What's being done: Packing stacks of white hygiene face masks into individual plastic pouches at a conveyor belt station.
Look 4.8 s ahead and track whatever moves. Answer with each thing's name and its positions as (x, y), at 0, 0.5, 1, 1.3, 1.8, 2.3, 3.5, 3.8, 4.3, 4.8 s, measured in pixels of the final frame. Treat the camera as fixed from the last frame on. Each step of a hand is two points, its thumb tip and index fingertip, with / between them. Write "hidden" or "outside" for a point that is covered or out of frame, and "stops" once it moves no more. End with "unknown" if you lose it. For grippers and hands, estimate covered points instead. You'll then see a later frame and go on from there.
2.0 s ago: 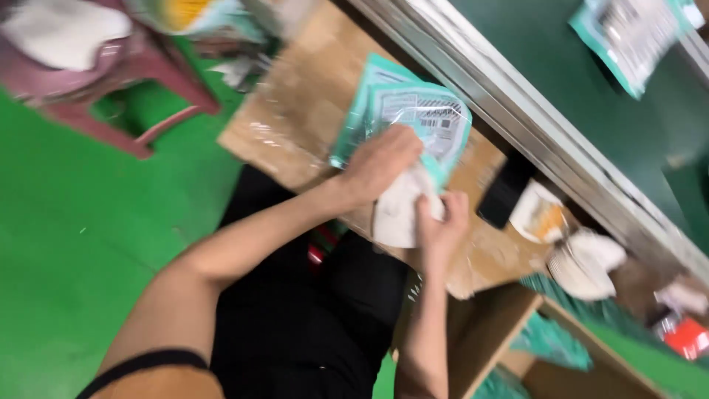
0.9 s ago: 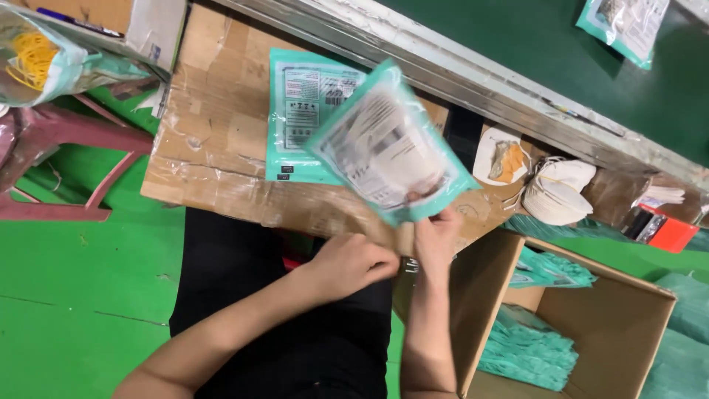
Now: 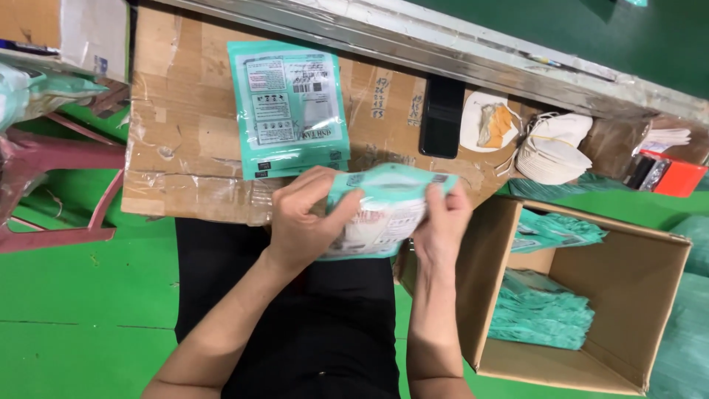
teal plastic mask pouch: (382, 213) (378, 216) (373, 212) outside hidden hidden hidden hidden hidden hidden
piece of bread: (495, 125) (495, 125) (495, 125) (495, 125) (500, 126) (449, 183) (463, 190) (507, 151) (492, 143) (492, 143)
black smartphone: (442, 116) (442, 116) (442, 116) (442, 116) (442, 116) (442, 116) (442, 116) (442, 116) (442, 116) (422, 191)
left hand: (351, 189)/(346, 183) (375, 205)/(374, 198) (372, 184)/(375, 174) (372, 191)/(383, 180) (396, 222)/(405, 218) (451, 204)/(448, 148) (470, 185)/(466, 175) (517, 143)/(502, 133) (419, 121)/(414, 86) (422, 101)/(412, 79)
right hand: (430, 186)/(429, 183) (398, 207)/(400, 207) (403, 227)/(404, 204) (623, 175)/(625, 162) (498, 139)/(525, 125) (460, 199)/(510, 158) (565, 321)/(544, 320) outside (454, 169)/(488, 147) (422, 216)/(454, 197)

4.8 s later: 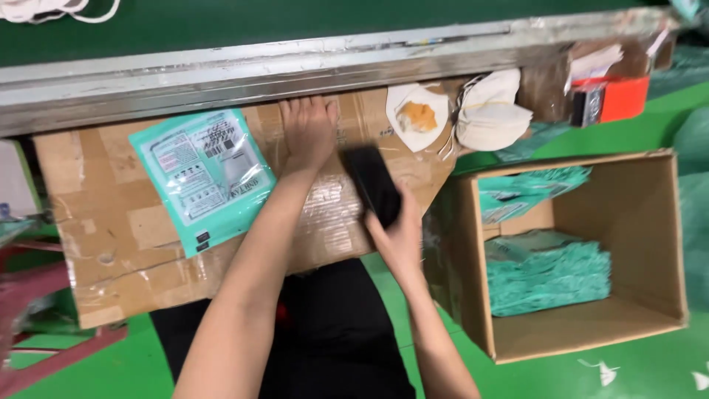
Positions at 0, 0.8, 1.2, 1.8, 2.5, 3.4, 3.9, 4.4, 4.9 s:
black smartphone: (372, 184) (381, 135) (381, 124) (376, 107) stops
stack of white face masks: hidden (43, 5) outside (199, 146) (345, 227) (308, 202) (279, 219) (291, 219) (272, 192)
teal plastic mask pouch: (204, 177) (204, 177) (204, 177) (204, 177) (204, 177) (210, 175) (198, 178) (224, 192) (274, 183)
left hand: (334, 100)/(316, 83) (326, 232)/(321, 226) (70, 29)/outside (232, 162)/(235, 132) (348, 256)/(304, 189) (242, 226)/(242, 211) (233, 224)/(231, 215) (220, 255)/(183, 237) (287, 246)/(290, 230)
right hand: (375, 211)/(398, 181) (374, 169)/(398, 137) (362, 157)/(387, 128) (325, 195)/(346, 144) (333, 249)/(371, 175) (333, 185)/(327, 173) (290, 199)/(286, 189) (304, 198)/(305, 183) (306, 217)/(303, 203)

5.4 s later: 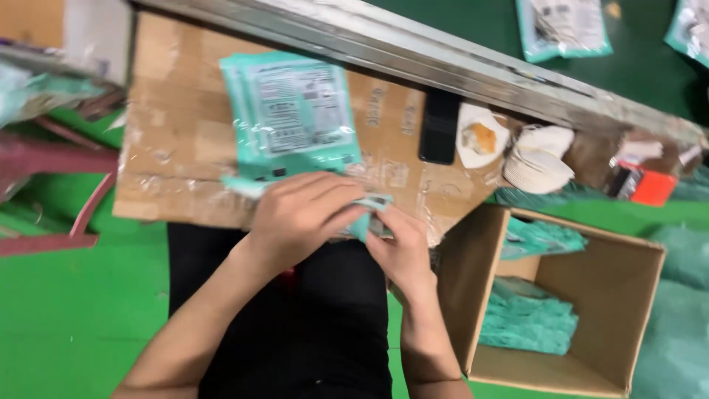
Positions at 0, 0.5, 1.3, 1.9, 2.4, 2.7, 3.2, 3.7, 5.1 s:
stack of white face masks: (366, 197) (376, 246) (371, 235) hidden hidden hidden hidden hidden hidden
teal plastic mask pouch: (321, 199) (389, 227) (403, 222) hidden hidden hidden hidden hidden hidden
stack of empty teal pouches: (292, 117) (292, 117) (292, 117) (295, 126) (290, 128) (280, 143) stops
stack of white face masks: hidden hidden hidden hidden hidden hidden outside outside (366, 45)
teal plastic mask pouch: (295, 115) (295, 115) (295, 115) (290, 129) (285, 130) (277, 145) (285, 143) stops
left hand: (362, 215)/(360, 191) (338, 202)/(337, 204) (330, 180)/(333, 171) (266, 185)/(223, 151) (255, 139)/(209, 99) (251, 177)/(202, 146) (277, 194)/(238, 168) (275, 203)/(237, 178) (370, 73)/(393, 47)
right hand: (373, 220)/(381, 200) (430, 206)/(430, 197) (412, 223)/(419, 199) (338, 172)/(357, 142) (322, 148)/(346, 114) (319, 177)/(335, 143) (319, 183)/(336, 152) (324, 189)/(337, 162) (427, 199)/(474, 162)

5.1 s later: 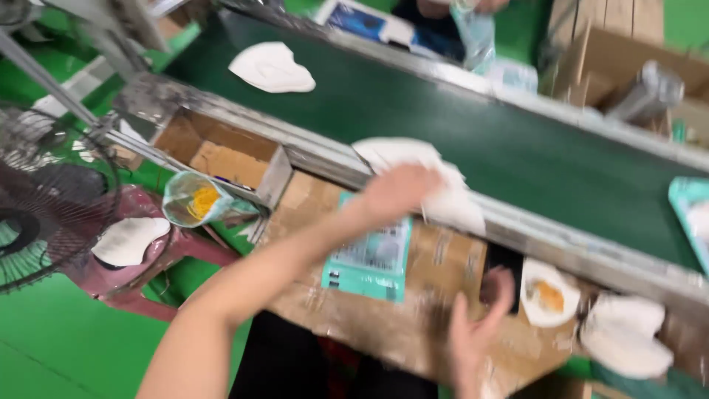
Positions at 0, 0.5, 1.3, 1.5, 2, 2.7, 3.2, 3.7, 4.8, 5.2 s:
stack of white face masks: (423, 180) (456, 316) (451, 326) (450, 329) (461, 320) (373, 306) (393, 292) (389, 260) (404, 352) (399, 346)
teal plastic mask pouch: (369, 250) (369, 250) (369, 250) (369, 250) (359, 240) (373, 232) (380, 243) (387, 256) (409, 343) (402, 337)
left hand: (424, 195)/(440, 182) (433, 341)/(441, 264) (433, 351)/(436, 272) (432, 342)/(433, 269) (354, 278)/(362, 272) (371, 265)/(378, 258) (381, 286)/(374, 267) (395, 324)/(400, 315) (397, 296)/(398, 291) (405, 306)/(408, 301)
right hand: (457, 292)/(497, 268) (437, 334)/(508, 303) (429, 333)/(492, 305) (430, 334)/(474, 308) (477, 329)/(484, 313) (393, 290)/(397, 287) (403, 289)/(417, 279) (416, 306)/(409, 297) (473, 333)/(477, 332) (442, 325)/(444, 327)

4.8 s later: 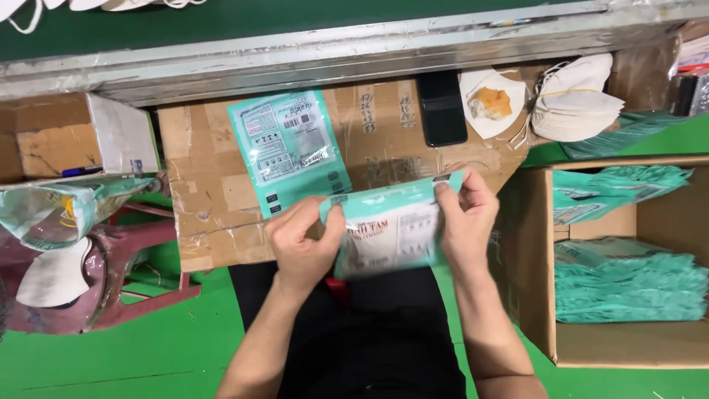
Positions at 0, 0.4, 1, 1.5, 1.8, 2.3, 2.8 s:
teal plastic mask pouch: (388, 225) (376, 222) (656, 42) hidden hidden hidden hidden
stack of white face masks: hidden hidden hidden outside (339, 130) (396, 193) (404, 218)
left hand: (337, 204)/(336, 200) (352, 208)/(353, 201) (316, 190)/(318, 177) outside (340, 148)/(358, 129) (389, 231)/(366, 158) (398, 234)/(368, 164)
right hand: (439, 185)/(443, 181) (406, 196)/(408, 195) (642, 111)/(624, 81) (391, 192)/(384, 189) (414, 174)/(436, 133) (393, 224)/(436, 155) (387, 233)/(437, 163)

